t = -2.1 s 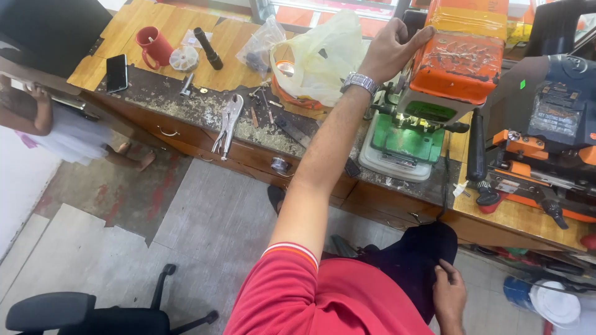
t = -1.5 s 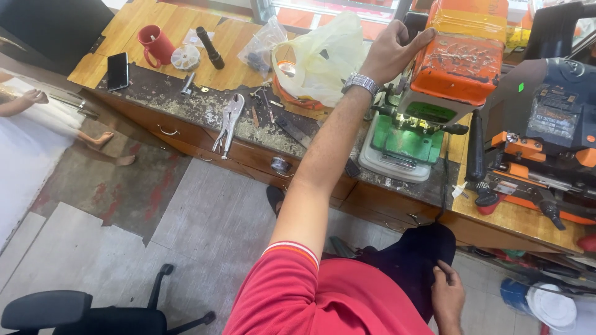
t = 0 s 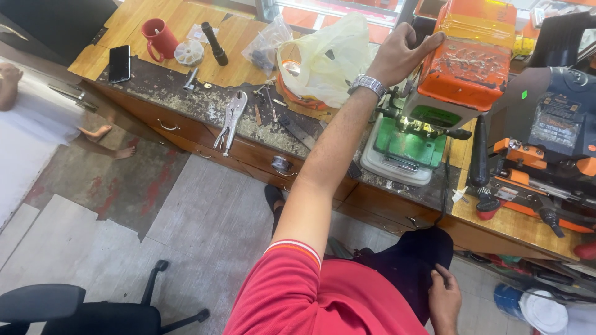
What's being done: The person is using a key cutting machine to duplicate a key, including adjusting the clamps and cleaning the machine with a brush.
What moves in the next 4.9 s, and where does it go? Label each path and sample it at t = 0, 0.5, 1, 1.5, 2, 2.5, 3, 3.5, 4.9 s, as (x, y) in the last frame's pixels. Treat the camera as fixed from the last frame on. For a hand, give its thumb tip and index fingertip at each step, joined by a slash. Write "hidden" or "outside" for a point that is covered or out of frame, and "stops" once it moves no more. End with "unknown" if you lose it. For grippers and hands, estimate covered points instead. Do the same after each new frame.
left hand: (439, 43)/(412, 49) (439, 42)/(413, 50) (441, 42)/(414, 48) (439, 46)/(411, 63) (434, 47)/(411, 64) (426, 42)/(396, 63) (425, 42)/(398, 63) (425, 45)/(398, 63) (432, 41)/(407, 58)

